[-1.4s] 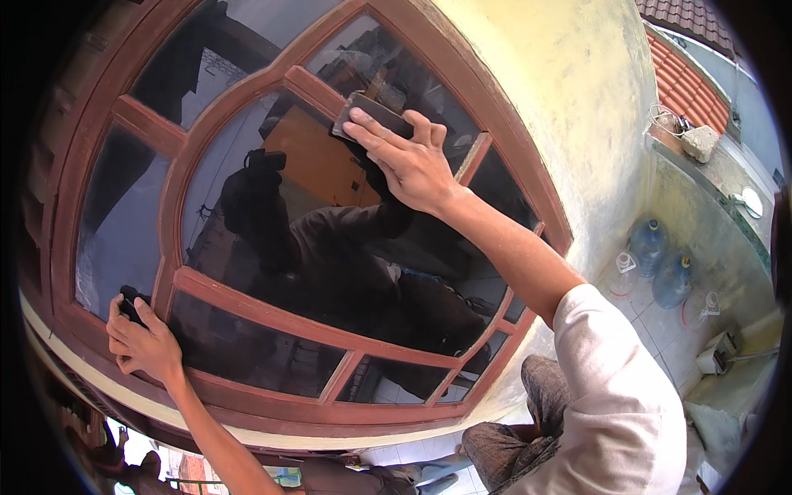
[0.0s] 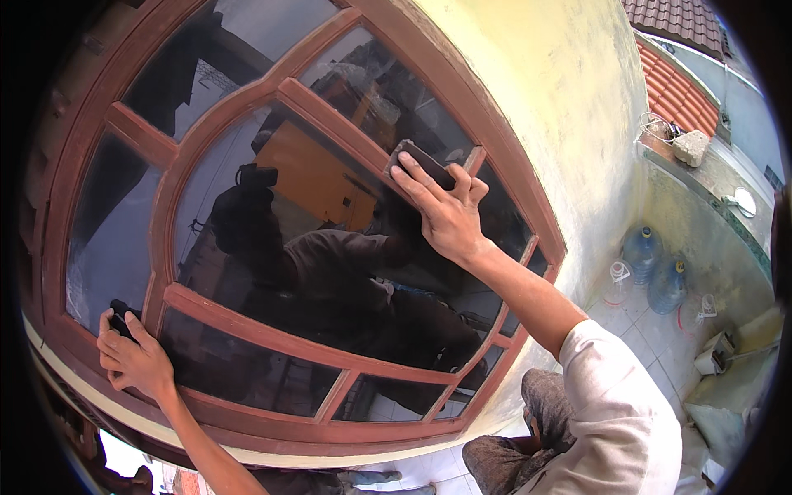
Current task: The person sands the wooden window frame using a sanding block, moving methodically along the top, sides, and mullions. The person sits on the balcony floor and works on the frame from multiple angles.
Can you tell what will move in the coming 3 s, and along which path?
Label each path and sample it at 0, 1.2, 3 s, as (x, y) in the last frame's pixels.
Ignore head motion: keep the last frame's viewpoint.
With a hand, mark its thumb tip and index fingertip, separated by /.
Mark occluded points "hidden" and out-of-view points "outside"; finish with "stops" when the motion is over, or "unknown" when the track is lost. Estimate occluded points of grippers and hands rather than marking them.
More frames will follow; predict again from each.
dark rectangular sanding block: (422, 167) (446, 172) (473, 205)
right hand: (436, 201)/(396, 175) (451, 195)/(419, 172) (465, 220)/(450, 195)

